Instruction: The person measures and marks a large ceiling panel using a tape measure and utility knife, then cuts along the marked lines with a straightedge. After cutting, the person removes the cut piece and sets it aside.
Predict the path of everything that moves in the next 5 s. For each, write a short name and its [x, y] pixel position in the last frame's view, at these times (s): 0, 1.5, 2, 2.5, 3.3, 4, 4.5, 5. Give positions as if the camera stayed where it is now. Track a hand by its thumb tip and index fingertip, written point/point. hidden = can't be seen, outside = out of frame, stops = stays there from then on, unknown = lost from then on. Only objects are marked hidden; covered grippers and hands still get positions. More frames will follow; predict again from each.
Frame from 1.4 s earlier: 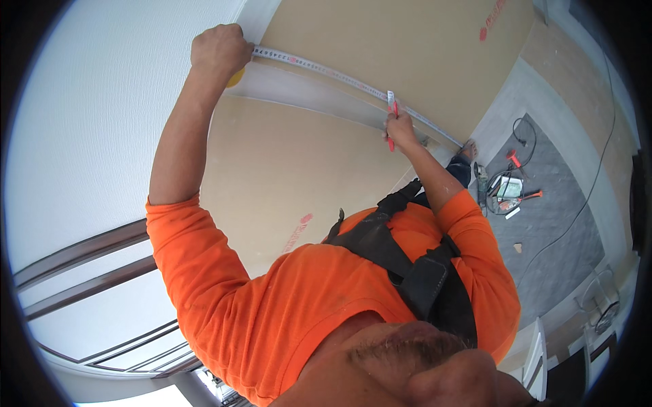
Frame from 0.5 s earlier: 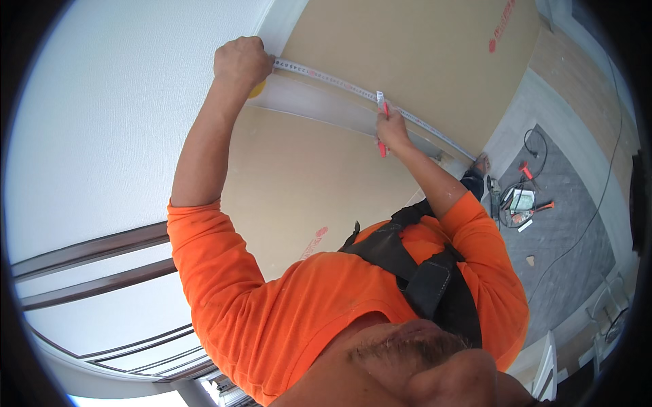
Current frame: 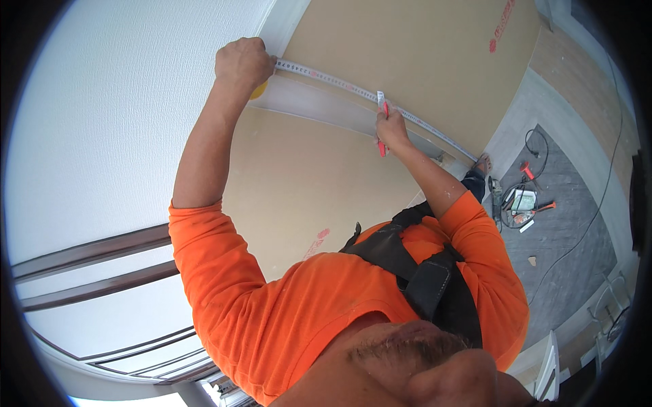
yellow tape measure: [259, 89] [291, 271] [358, 242] [394, 190] [524, 51] [545, 2] hidden hidden
red utility knife: [383, 120] [383, 140] [535, 189] [553, 170] [615, 131] hidden hidden hidden
left hand: [273, 58]/[256, 62] [311, 247]/[306, 248] [364, 226]/[361, 227] [408, 171]/[400, 178] [537, 41]/[533, 54] [557, 5]/[552, 10] unknown
right hand: [380, 110]/[381, 105] [375, 134]/[375, 136] [531, 173]/[533, 169] [553, 154]/[554, 154] [615, 121]/[611, 125] unknown

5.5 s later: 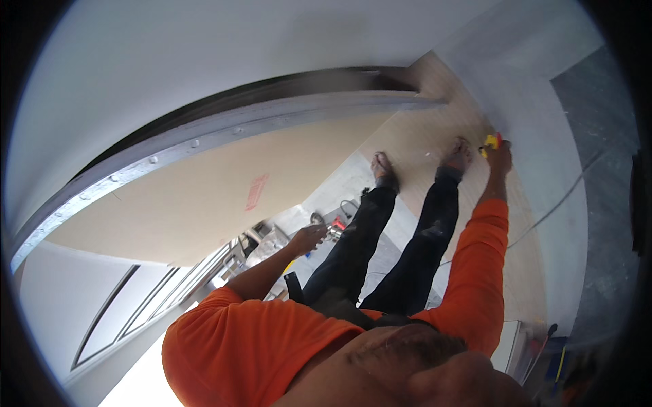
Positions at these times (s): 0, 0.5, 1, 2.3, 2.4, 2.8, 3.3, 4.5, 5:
yellow tape measure: [491, 143] [526, 184] [526, 184] hidden hidden hidden hidden hidden hidden
red utility knife: [499, 140] [502, 191] [542, 231] [247, 159] [208, 173] [166, 154] [165, 123] [174, 148] [174, 146]
long metal straightedge: [219, 132] [219, 132] [184, 59] [246, 169] [240, 168] [224, 159] [225, 154] [240, 141] [237, 137]
left hand: [327, 228]/[327, 226] [171, 179]/[162, 154] [128, 247]/[140, 205] [207, 236]/[217, 225] [206, 232]/[217, 223] [199, 224]/[213, 219] [197, 223]/[207, 218] stops
right hand: [489, 146]/[505, 146] [492, 197]/[499, 197] [530, 224]/[528, 221] [218, 145]/[253, 136] [189, 164]/[220, 149] [157, 157]/[176, 130] [153, 129]/[175, 102] [167, 144]/[180, 142] [166, 141]/[179, 141]

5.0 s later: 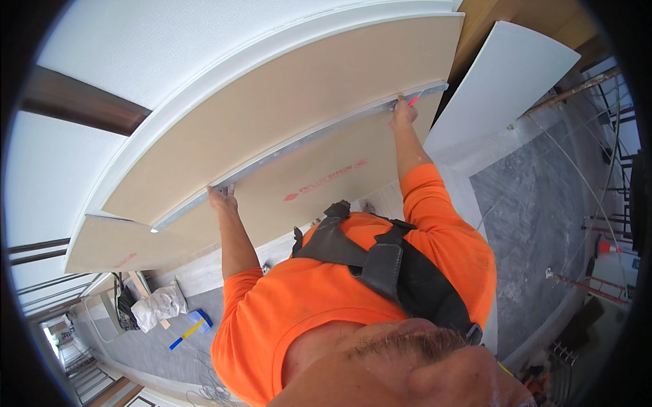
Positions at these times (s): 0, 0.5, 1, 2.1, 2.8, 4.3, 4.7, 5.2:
red utility knife: [411, 103] [411, 101] [411, 97] [407, 82] hidden hidden hidden hidden
long metal straightedge: [306, 137] [305, 138] [284, 149] [254, 157] [254, 155] [246, 162] stops
left hand: [206, 186]/[211, 184] [206, 187]/[212, 185] [206, 191]/[212, 190] [213, 183]/[217, 189] [217, 177]/[222, 182] [221, 172]/[225, 181] [220, 170]/[224, 179] [217, 169]/[216, 183]
right hand: [398, 95]/[398, 102] [398, 92]/[398, 100] [395, 86]/[393, 92] [392, 81]/[398, 85] [389, 88]/[397, 82] [360, 130]/[353, 112] [365, 133]/[358, 115] [387, 115]/[384, 99]

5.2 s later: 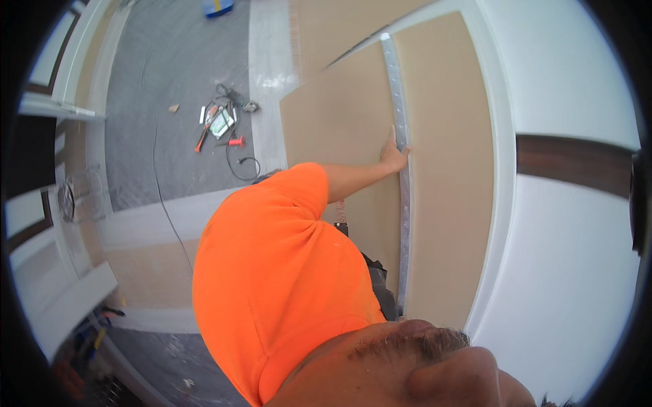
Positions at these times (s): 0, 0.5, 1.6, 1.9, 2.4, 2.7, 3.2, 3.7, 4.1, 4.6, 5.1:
red utility knife: hidden [386, 324] [385, 318] [387, 316] [397, 266] [408, 124] [392, 55] [391, 54] [392, 62] [396, 89] [401, 159]
long metal straightedge: [404, 178] [393, 218] [394, 243] [395, 238] [397, 193] [400, 153] [384, 67] [397, 118] [396, 129] [402, 153] [395, 197]
left hand: [410, 148]/[394, 133] [396, 179]/[395, 134] [391, 177]/[389, 128] [391, 177]/[389, 129] [394, 188]/[391, 140] [397, 191]/[394, 155] [398, 199]/[401, 161] [399, 197]/[403, 175] [394, 194]/[395, 180] [401, 187]/[401, 157] [387, 184]/[389, 151]
right hand: [390, 303]/[402, 302] [393, 315]/[390, 312] [394, 309]/[389, 307] [395, 308]/[390, 305] [391, 267]/[384, 265] [403, 139]/[415, 121] [390, 64]/[398, 57] [385, 70]/[396, 57] [387, 77]/[398, 63] [392, 103]/[403, 91] [391, 176]/[405, 163]

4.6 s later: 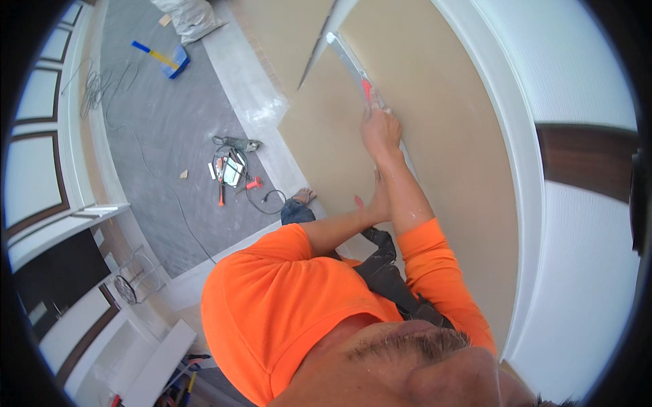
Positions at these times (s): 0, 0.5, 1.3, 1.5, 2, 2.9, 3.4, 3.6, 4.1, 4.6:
red utility knife: [367, 90] [405, 174] [436, 293] [445, 333] [450, 335] [451, 332] [446, 315] [440, 302] [431, 273] [428, 303]
long metal straightedge: [406, 161] [421, 211] [419, 226] [421, 233] [424, 238] [423, 238] [420, 229] [421, 222] [424, 221] [423, 217]
left hand: [417, 203]/[406, 167] [404, 197]/[393, 161] [403, 197]/[381, 146] [403, 195]/[380, 144] [403, 189]/[380, 139] [403, 195]/[381, 145] [404, 198]/[381, 146] [404, 200]/[381, 147] [407, 204]/[384, 150] [420, 179]/[385, 144]
right hand: [369, 111]/[376, 88] [399, 199]/[412, 176] [427, 313]/[440, 296] [437, 339]/[449, 334] [453, 334]/[451, 334] [454, 331]/[454, 330] [447, 313]/[447, 314] [441, 299]/[441, 299] [430, 273]/[428, 267] [426, 304]/[425, 298]

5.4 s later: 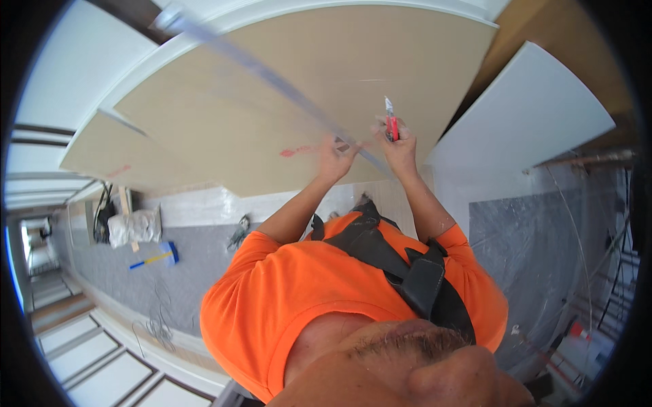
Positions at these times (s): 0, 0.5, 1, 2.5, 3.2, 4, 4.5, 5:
red utility knife: [392, 123] [488, 164] [509, 141] [537, 139] [535, 204] [488, 319] [472, 329] [437, 338]
long metal straightedge: [321, 117] [492, 148] [517, 126] [495, 147] hidden hidden hidden hidden
large tan and white gypsum panel: [306, 102] [306, 102] [310, 95] [372, 125] [382, 158] [351, 254] [349, 272] [356, 282]
left hand: [359, 144]/[348, 131] [439, 158]/[429, 136] [357, 26]/[341, 9] [384, 90]/[345, 61] [221, 256]/[218, 229] [279, 339]/[276, 332] [317, 349]/[317, 344] [325, 345]/[326, 341]
right hand: [375, 131]/[382, 120] [476, 152]/[476, 153] [504, 132]/[499, 142] [534, 125]/[528, 121] [559, 197]/[536, 187] [502, 318]/[499, 301] [468, 322]/[469, 315] [436, 329]/[433, 330]

